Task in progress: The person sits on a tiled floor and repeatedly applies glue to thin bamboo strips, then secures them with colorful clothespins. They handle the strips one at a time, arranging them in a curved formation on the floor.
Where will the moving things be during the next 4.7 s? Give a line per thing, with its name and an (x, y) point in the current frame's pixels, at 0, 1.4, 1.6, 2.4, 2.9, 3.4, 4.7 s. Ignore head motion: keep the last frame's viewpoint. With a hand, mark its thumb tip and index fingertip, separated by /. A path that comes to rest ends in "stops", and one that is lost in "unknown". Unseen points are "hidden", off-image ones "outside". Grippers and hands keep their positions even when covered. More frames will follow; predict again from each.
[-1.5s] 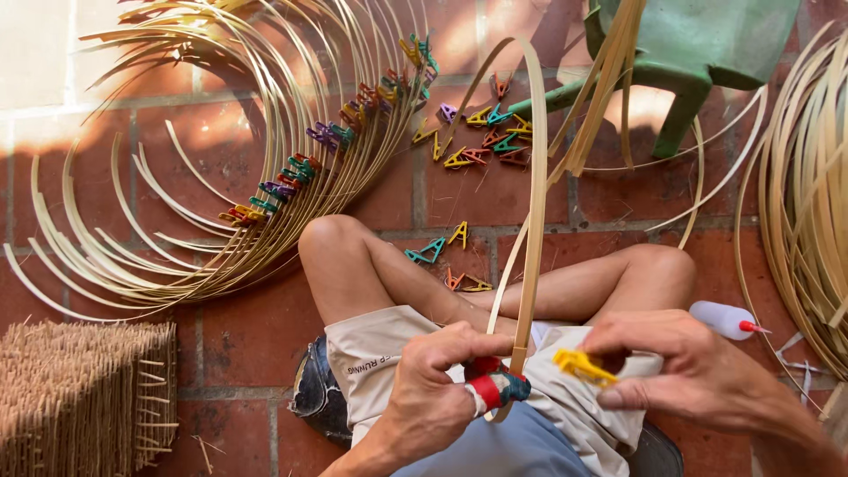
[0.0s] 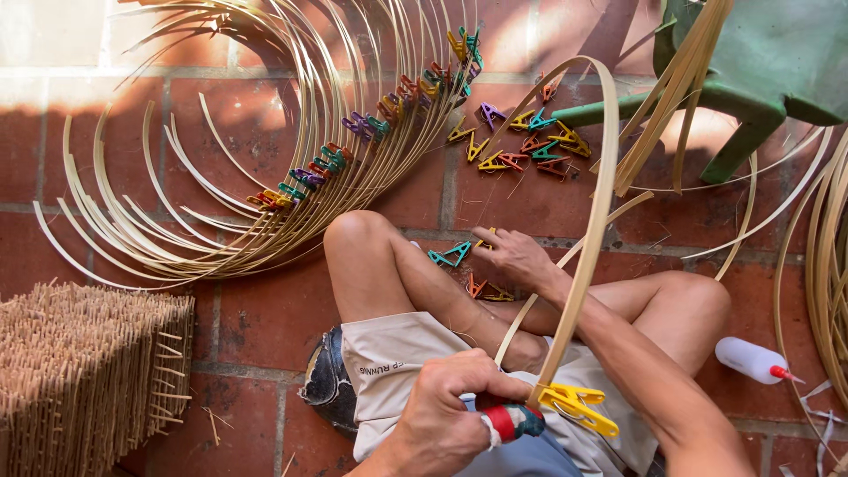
yellow clothespin: (578, 408) (490, 355) hidden (251, 206) stops
yellow clothespin: (485, 240) (406, 338) outside (242, 207) stops
long curved spliced bamboo strip: (572, 305) (487, 280) (167, 366) (247, 231) (236, 227) hidden hidden
thin bamboo strip: hidden hidden hidden hidden (680, 104) (594, 251) (506, 311)
left hand: (527, 422)/(530, 396) (466, 358)/(474, 335) (89, 404)/(118, 359) (252, 210)/(257, 216) (232, 236)/(226, 224) (391, 162)/(427, 136) (386, 295)/(394, 246)
right hand: (493, 249)/(478, 238) (697, 287)/(702, 218) (734, 271)/(749, 250) (699, 295)/(708, 287) (665, 158)/(671, 156) (577, 271)/(572, 263) (629, 150)/(631, 150)

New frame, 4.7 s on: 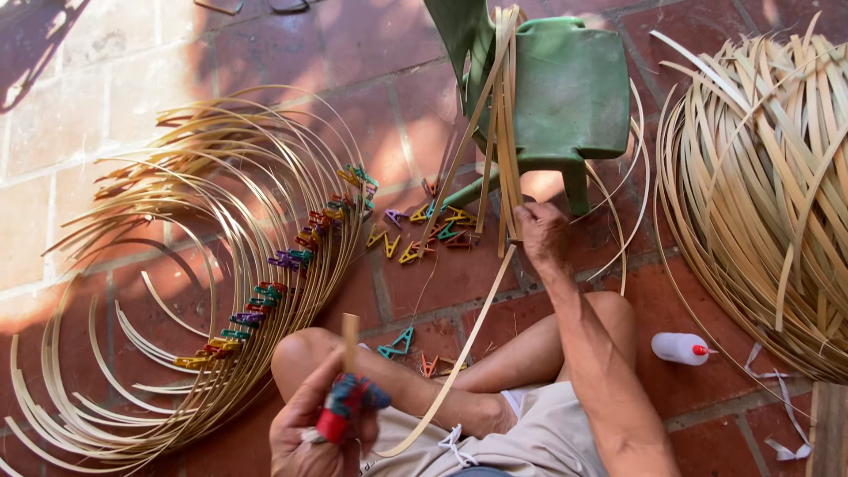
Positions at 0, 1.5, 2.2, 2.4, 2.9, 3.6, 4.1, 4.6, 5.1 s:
white glue bottle with red nozzle: (680, 348) (680, 348) (680, 348) (680, 348) (680, 348) (680, 348) (692, 338) (695, 334) (624, 376)
thin bamboo strip: (454, 371) (438, 349) hidden hidden hidden (472, 378) (463, 357) (461, 354) (451, 362)
thin bamboo strip: (510, 146) (441, 229) (413, 219) (425, 213) (443, 227) (441, 249) (432, 253) (440, 256) (456, 250)
left hand: (339, 396)/(340, 348) (426, 430)/(416, 392) (421, 416)/(419, 378) (430, 413)/(426, 377) (472, 406)/(457, 372) (510, 446)/(496, 384) (499, 443)/(482, 381) (508, 456)/(487, 388) (516, 453)/(500, 385)
right hand: (514, 202)/(517, 202) (443, 305)/(435, 282) (425, 326)/(424, 320) (432, 330)/(430, 321) (462, 367)/(442, 313) (576, 388)/(570, 340) (666, 330)/(732, 319) (656, 363)/(685, 317) (619, 402)/(597, 350)

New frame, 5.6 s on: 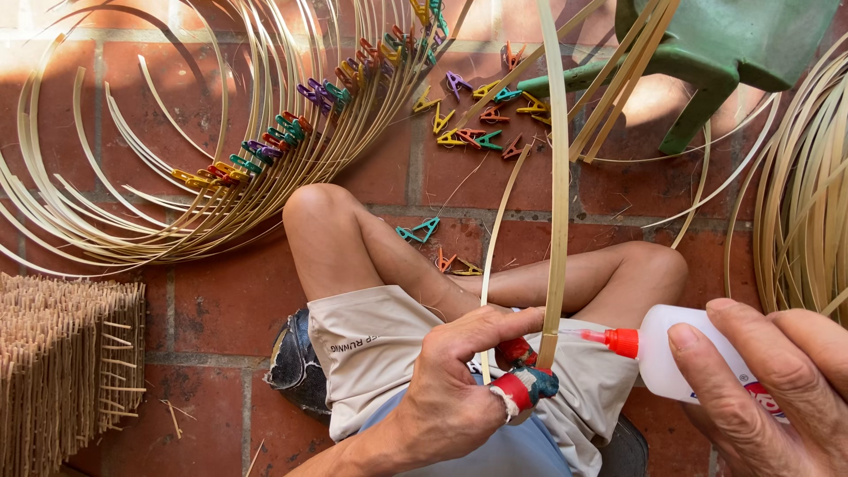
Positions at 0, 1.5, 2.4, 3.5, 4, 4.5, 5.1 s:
white glue bottle with red nozzle: (709, 360) (707, 327) stops
thin bamboo strip: (488, 272) (511, 252) (486, 275) (487, 292) (519, 239) (507, 238) (502, 246)
thin bamboo strip: (559, 146) (482, 121) (512, 122) (564, 144) (503, 139) (557, 111) (578, 117)
teal clothespin: (419, 231) (404, 236) hidden (557, 377) (522, 358) (559, 347) (566, 360)
orange clothespin: (445, 260) (445, 260) (445, 260) (445, 260) (456, 254) (463, 250) (464, 278)
left hand: (543, 385)/(552, 313) (472, 374)/(477, 318) (498, 368)/(505, 315) (509, 401)/(523, 351) (475, 385)/(475, 348) (512, 368)/(516, 343) (518, 376)/(521, 354)
right hand: (685, 389)/(672, 335) (404, 222)/(413, 223) (547, 260)/(537, 230) (578, 422)/(554, 353) (443, 249)/(448, 248) (458, 264)/(470, 250) (473, 287)/(474, 280)

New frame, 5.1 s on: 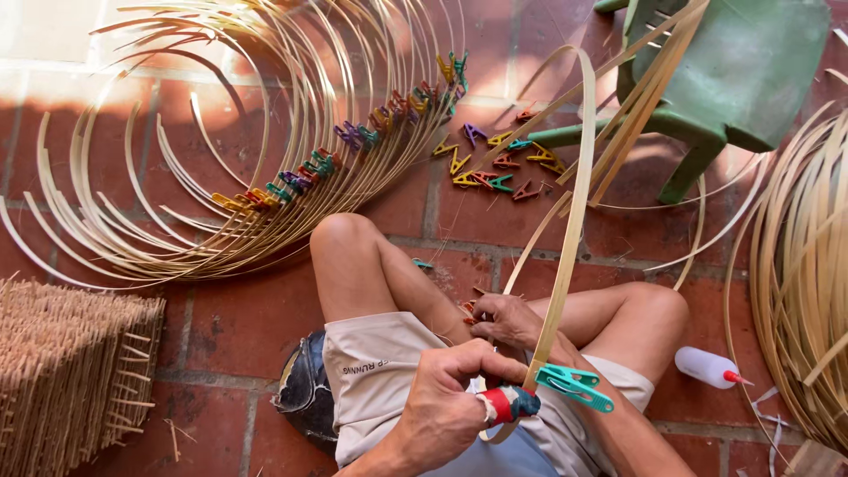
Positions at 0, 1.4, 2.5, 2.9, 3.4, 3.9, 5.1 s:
thin bamboo strip: (513, 278) (358, 312) (207, 251) hidden hidden hidden hidden
thin bamboo strip: (584, 166) hidden (241, 156) hidden hidden hidden hidden
teal clothespin: (574, 387) (186, 262) (231, 232) (233, 221) stops
orange clothespin: (470, 313) (20, 256) (208, 225) (212, 215) stops
thin bamboo strip: (603, 70) hidden (629, 55) (466, 248) (369, 262) (529, 264) (484, 367)
thin bamboo strip: hidden hidden hidden hidden (596, 138) (706, 53) (539, 127)
left hand: (526, 404)/(529, 383) (36, 354)/(65, 285) (214, 233)/(216, 222) (279, 144)/(305, 116) (155, 78)/outside (446, 347)/(456, 312) (460, 330)/(467, 292)
right hand: (478, 322)/(479, 315) (658, 247)/(654, 237) (507, 136)/(509, 133) (456, 263)/(449, 257) (529, 200)/(527, 193) (616, 155)/(615, 150) (500, 261)/(497, 249)

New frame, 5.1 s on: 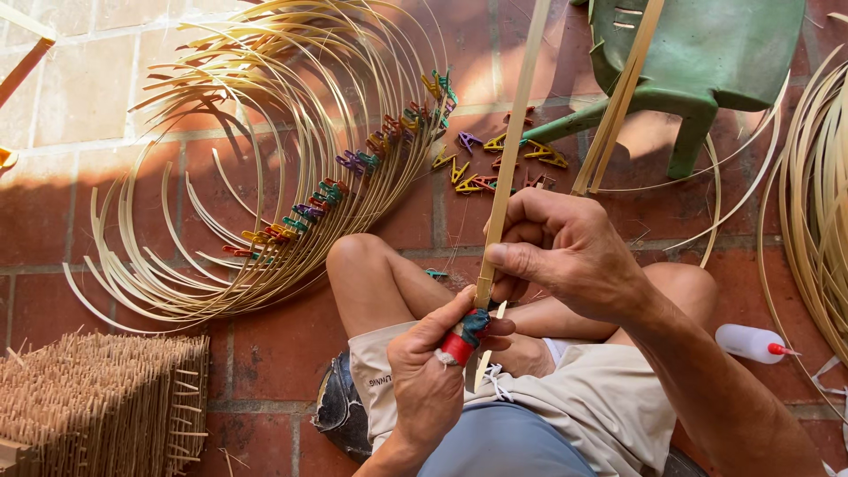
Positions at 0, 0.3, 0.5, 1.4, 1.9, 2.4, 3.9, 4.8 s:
white glue bottle with red nozzle: (751, 344) (751, 344) (751, 344) (751, 344) (751, 344) (756, 346) (753, 376) (789, 312)
thin bamboo strip: (488, 355) (509, 288) (524, 241) (537, 290) (538, 288) (540, 286) (517, 300) (524, 282)
thin bamboo strip: (517, 119) (554, 114) (583, 108) (547, 172) (541, 184) (573, 178) (591, 169) (571, 170)
left hand: (471, 326)/(474, 288) (495, 326)/(496, 287) (517, 327)/(521, 286) (548, 390)/(553, 316) (541, 396)/(540, 326) (563, 415)/(566, 342) (590, 412)/(592, 330) (563, 399)/(560, 327)
right hand: (498, 253)/(495, 242) (521, 274)/(513, 230) (538, 288)/(534, 230) (554, 357)/(597, 274) (717, 359)/(728, 341) (730, 316)/(803, 323) (718, 423)/(728, 354) (758, 331)/(817, 291)

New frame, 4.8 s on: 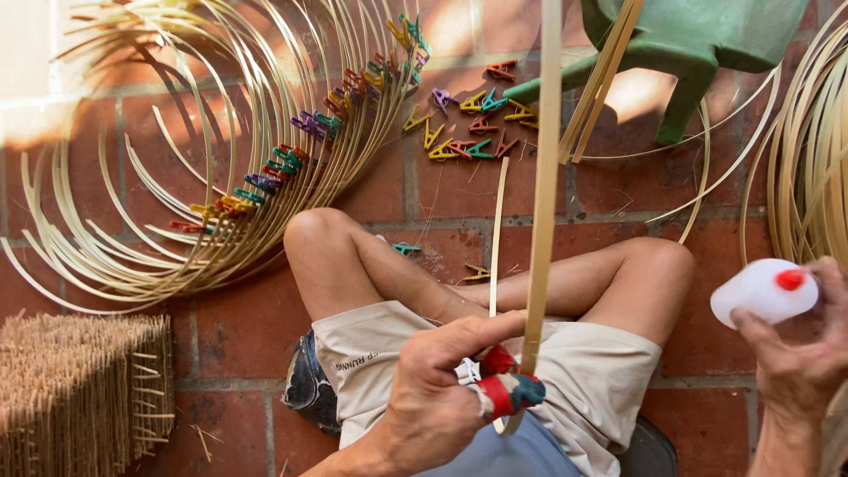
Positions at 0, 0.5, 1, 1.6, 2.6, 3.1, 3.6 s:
white glue bottle with red nozzle: (765, 294) (723, 324) stops
thin bamboo strip: (494, 272) (497, 316) (491, 267) (486, 275) (483, 277) (499, 178) (468, 285)
thin bamboo strip: (549, 146) (413, 118) (435, 106) (459, 109) (551, 128) (487, 137) (560, 124)
red-orange clothespin: (505, 146) (505, 146) (505, 142) hidden (541, 362) (513, 360) (532, 387)
left hand: (530, 395)/(530, 320) (444, 365)/(436, 302) (457, 360)/(453, 298) (479, 345)/(475, 283) (511, 393)/(522, 338) (477, 394)/(481, 330) (511, 399)/(515, 354)
right hand: (732, 310)/(794, 271) (684, 339)/(720, 346) (505, 148)/(506, 138) (560, 274)/(551, 260) (604, 383)/(586, 362) (467, 265)/(460, 259) (554, 158)/(546, 145)

